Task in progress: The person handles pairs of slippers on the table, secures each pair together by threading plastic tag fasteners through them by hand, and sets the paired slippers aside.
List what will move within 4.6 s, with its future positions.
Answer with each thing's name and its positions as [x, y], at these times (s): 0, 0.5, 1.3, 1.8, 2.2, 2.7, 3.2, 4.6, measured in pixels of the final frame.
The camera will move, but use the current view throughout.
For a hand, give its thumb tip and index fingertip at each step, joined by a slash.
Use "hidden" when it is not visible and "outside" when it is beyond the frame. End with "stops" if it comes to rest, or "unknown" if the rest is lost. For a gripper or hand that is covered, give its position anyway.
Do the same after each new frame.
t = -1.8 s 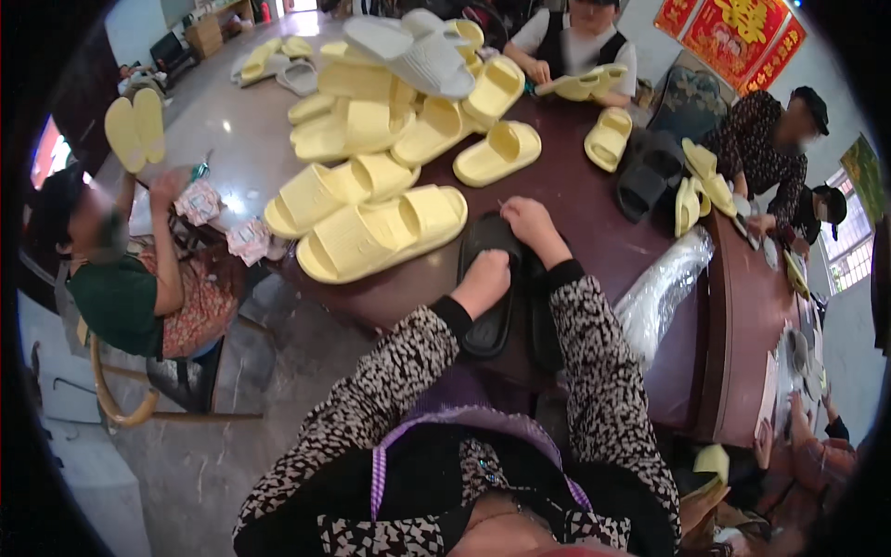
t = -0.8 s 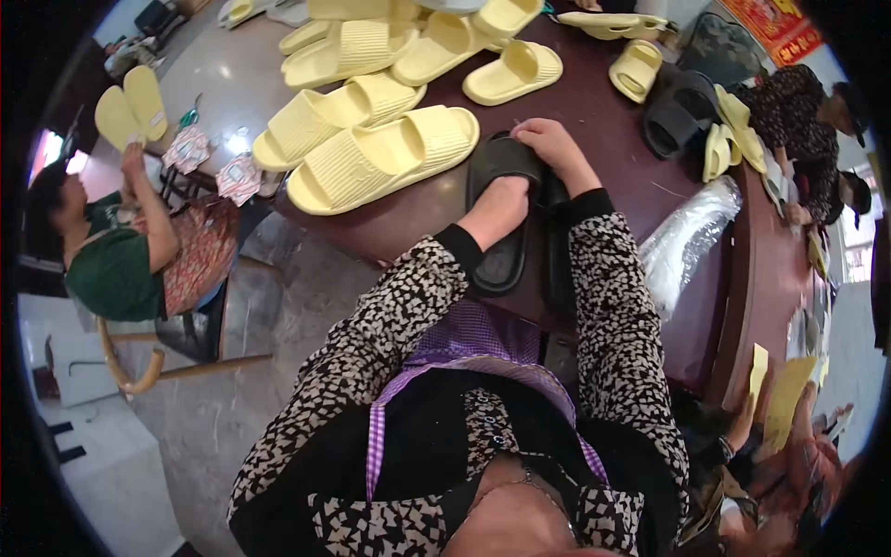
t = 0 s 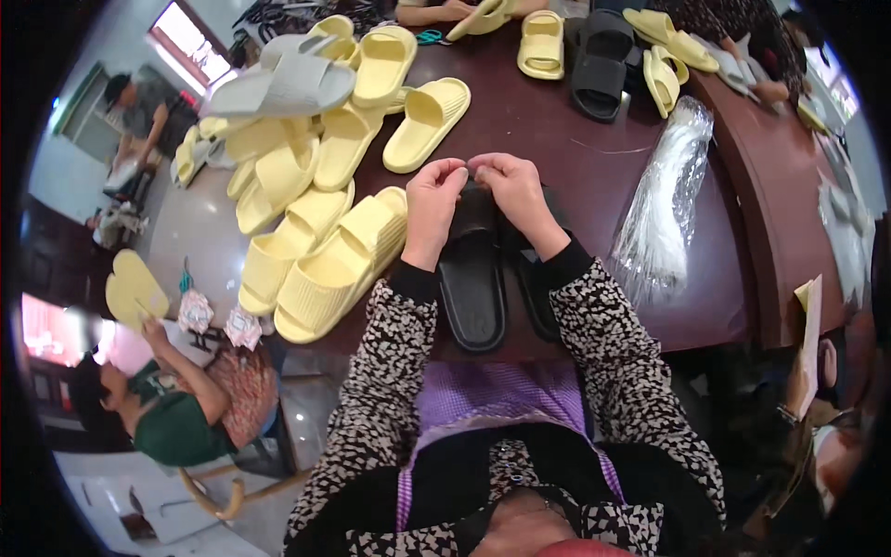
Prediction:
black slipper: [472, 267] [472, 267] [472, 267] [472, 267] [472, 267] [472, 267] [472, 267] [492, 227]
black slipper: [537, 272] [537, 272] [537, 272] [537, 272] [537, 272] [537, 272] [537, 272] [560, 176]
yellow slipper: [326, 285] [326, 285] [326, 285] [326, 285] [326, 285] [326, 285] [326, 285] [353, 280]
thin plastic tag fastener: [466, 166] [461, 170] [464, 174] [462, 178] [463, 180] [464, 183] [479, 186] [490, 146]
left hand: [461, 170]/[461, 165] [443, 171]/[453, 165] [454, 174]/[458, 173] [453, 176]/[457, 176] [456, 179]/[459, 178] [460, 183]/[461, 182] [454, 173]/[445, 153] [313, 332]/[308, 304]
right hand: [479, 169]/[471, 164] [474, 173]/[465, 165] [474, 176]/[473, 170] [474, 179]/[470, 173] [474, 180]/[472, 175] [472, 180]/[469, 178] [488, 169]/[483, 157] [528, 198]/[525, 170]

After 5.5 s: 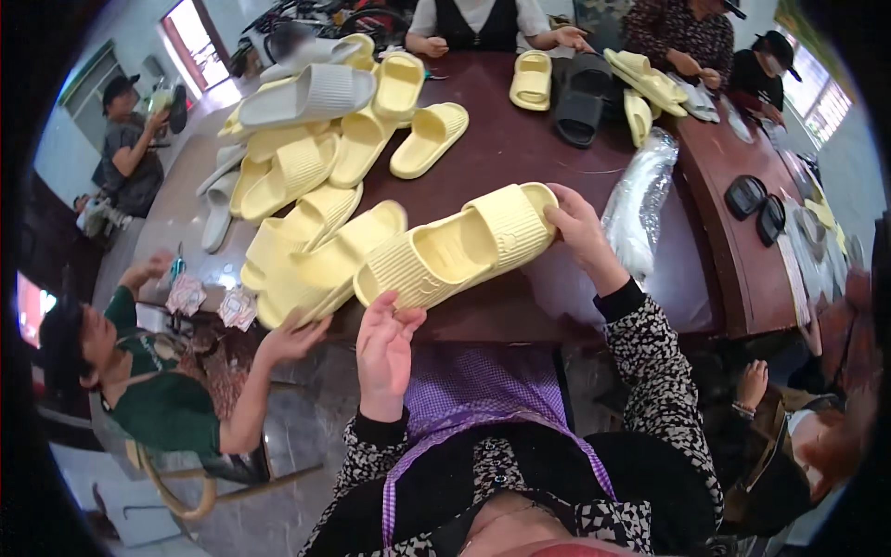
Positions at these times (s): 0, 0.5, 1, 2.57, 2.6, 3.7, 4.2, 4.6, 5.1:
yellow slipper: [425, 265] [431, 288] [550, 236] stops
yellow slipper: [494, 231] [588, 231] [583, 236] stops
thin plastic tag fastener: hidden hidden hidden [558, 301] [544, 302] [481, 282] [546, 305] [552, 320] [546, 241]
left hand: [389, 320]/[391, 290] [368, 276]/[367, 261] [431, 272]/[427, 250] [546, 296]/[550, 297] [530, 293]/[534, 293] [490, 283]/[495, 276] [517, 334]/[521, 324] [530, 331]/[534, 323] [512, 255]/[510, 254]
right hand: [546, 206]/[539, 190] [615, 152]/[605, 133] [632, 214]/[634, 207] [618, 276]/[628, 254] [614, 275]/[624, 251] [508, 321]/[505, 315] [576, 262]/[575, 264] [578, 281]/[581, 283] [571, 231]/[575, 240]

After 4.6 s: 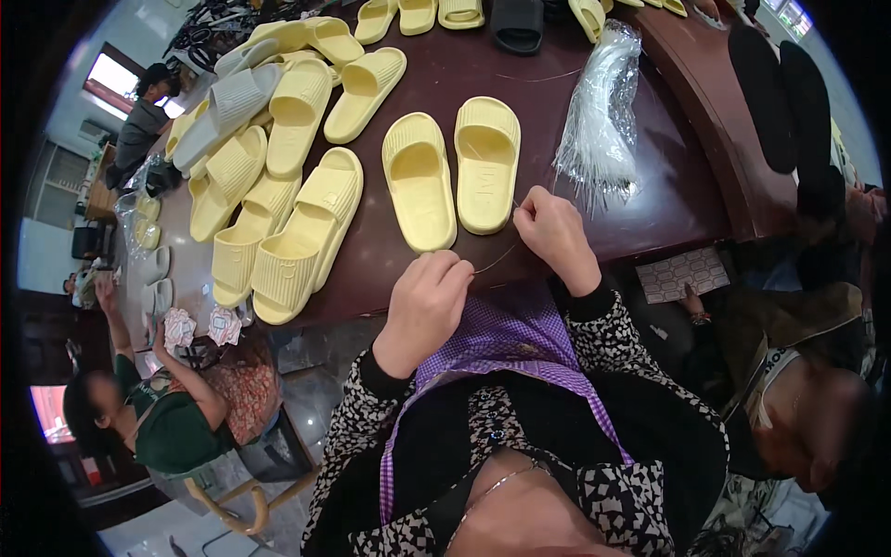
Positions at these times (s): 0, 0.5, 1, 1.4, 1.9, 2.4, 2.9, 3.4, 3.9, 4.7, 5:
yellow slipper: [419, 182] [419, 182] [413, 183] [410, 185] [406, 211] [413, 212] [386, 219] [407, 237] stops
thin plastic tag fastener: [497, 259] [480, 171] [506, 104] [486, 91] [416, 110] [396, 122] [381, 118] [405, 110] [404, 120] [388, 152] [388, 152]
left hand: [467, 280]/[468, 271] [444, 197]/[442, 196] [438, 171]/[436, 173] [441, 174]/[439, 173] [433, 199]/[432, 197] [433, 195]/[436, 187] [393, 178]/[381, 161] [399, 128]/[397, 120] [395, 147]/[395, 145] [370, 155]/[375, 153] [372, 155]/[376, 153]
right hand: [524, 207]/[530, 208] [509, 154]/[516, 161] [515, 99]/[524, 100] [491, 100]/[500, 99] [433, 124]/[433, 121] [409, 127]/[410, 124] [399, 122]/[397, 122] [410, 123]/[407, 123] [405, 127]/[400, 125] [403, 155]/[402, 155] [404, 155]/[402, 155]

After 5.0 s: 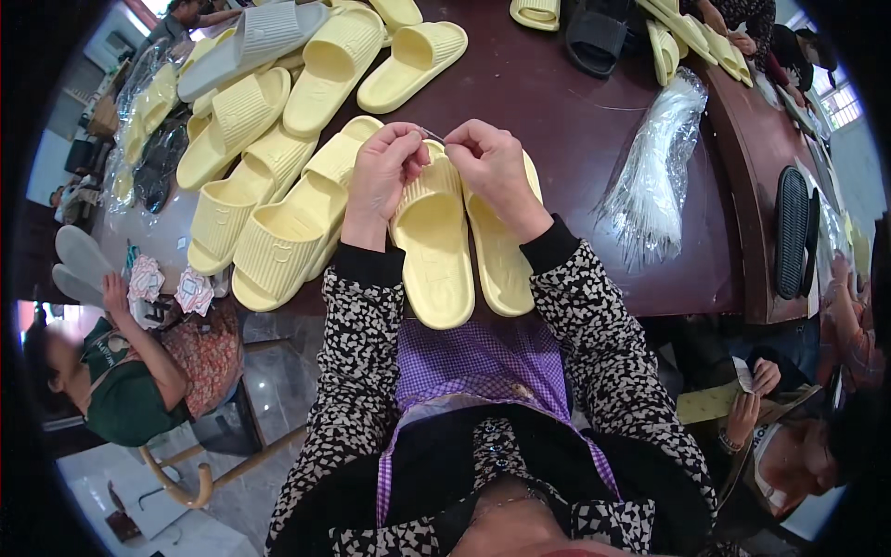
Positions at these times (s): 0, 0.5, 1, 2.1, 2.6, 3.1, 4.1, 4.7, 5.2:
yellow slipper: [433, 237] [433, 237] [433, 237] [433, 237] [433, 237] [433, 237] [433, 237] [433, 237] [447, 225]
yellow slipper: [503, 237] [503, 237] [503, 237] [503, 237] [503, 237] [503, 237] [503, 237] [503, 237] [516, 251]
thin plastic tag fastener: [436, 136] [434, 138] [432, 134] [433, 137] [432, 139] [431, 142] [425, 115] hidden hidden
left hand: [416, 134]/[421, 133] [415, 135]/[419, 135] [415, 135]/[418, 135] [414, 137]/[416, 136] [414, 137]/[417, 136] [420, 143]/[422, 140] [388, 169]/[386, 147] [185, 504]/[75, 343] [175, 465]/[112, 356]
right hand: [453, 145]/[451, 144] [451, 145]/[449, 143] [452, 143]/[448, 140] [454, 146]/[452, 144] [453, 145]/[449, 143] [445, 144]/[442, 142] [461, 129]/[461, 112] [465, 214]/[466, 171] [485, 191]/[479, 162]

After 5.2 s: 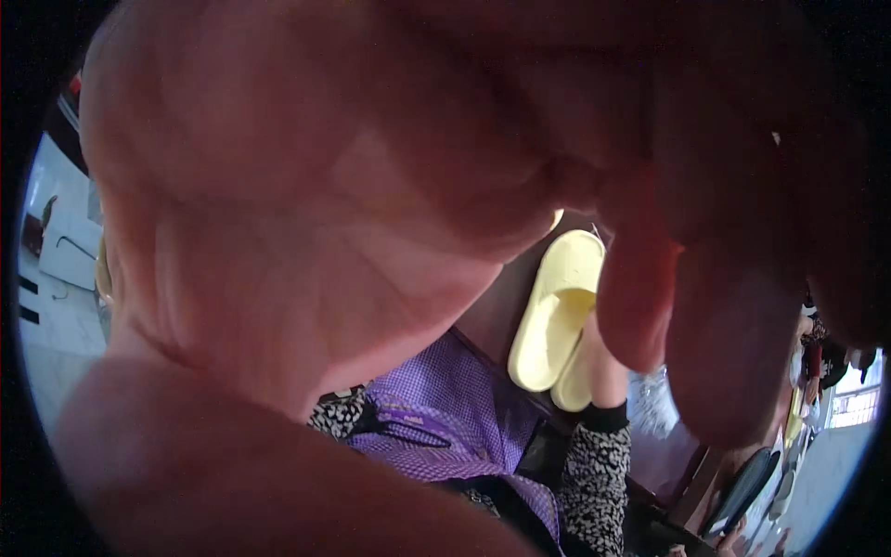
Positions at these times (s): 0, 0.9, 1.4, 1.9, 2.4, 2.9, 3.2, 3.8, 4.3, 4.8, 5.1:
yellow slipper: [554, 309] [778, 402] stops
yellow slipper: [579, 365] [764, 519] stops
grey slipper: hidden [532, 160] [532, 160] [548, 161] [541, 274] [453, 263] [548, 278] [569, 299] stops
grey slipper: hidden [582, 212] [582, 212] [590, 215] [601, 317] [609, 358] [612, 331] stops
thin plastic tag fastener: hidden hidden hidden hidden hidden hidden hidden hidden [621, 392] [631, 399] [536, 241]
left hand: [393, 399]/[610, 200] [347, 216]/[338, 195] [347, 209]/[328, 173] [423, 255]/[428, 218] [461, 258]/[477, 253] [427, 176]/[450, 172] [556, 184]/[558, 172] [570, 336]/[589, 310] [613, 399]/[626, 393] [618, 362]/[623, 360] [536, 219]/[544, 227]
right hand: [599, 309]/[612, 286] [730, 393]/[737, 383] [603, 250]/[578, 252] [613, 242]/[598, 237] [626, 358]/[614, 350] [668, 377]/[655, 377] [710, 334]/[701, 323] [633, 400]/[633, 393] [626, 392]/[633, 391] [652, 384]/[681, 374] [646, 386]/[674, 377]

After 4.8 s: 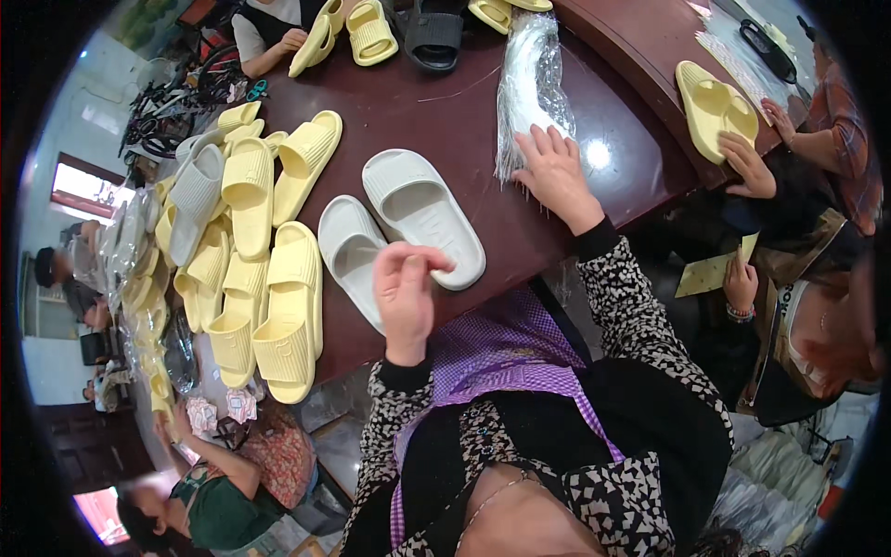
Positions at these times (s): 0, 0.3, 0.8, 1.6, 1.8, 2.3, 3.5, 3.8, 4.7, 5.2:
thin plastic tag fastener: [466, 244] [273, 332] [381, 314] [412, 238] [409, 218] [394, 190] [469, 264] [425, 231] [380, 144] [322, 216]
left hand: [412, 256]/[412, 250] [259, 329]/[263, 326] [324, 322]/[322, 314] [407, 299]/[409, 286] [414, 293]/[412, 273] [411, 298]/[413, 291] [452, 292]/[450, 285] [413, 262]/[413, 256] [394, 248]/[391, 243] [402, 248]/[394, 241]
right hand: [515, 170]/[515, 135] [522, 172]/[524, 138] [432, 286]/[417, 272] [419, 210]/[416, 206] [422, 212]/[420, 210] [417, 225]/[415, 221] [467, 213]/[473, 213] [431, 204]/[436, 200] [388, 139]/[395, 133] [338, 213]/[341, 209]

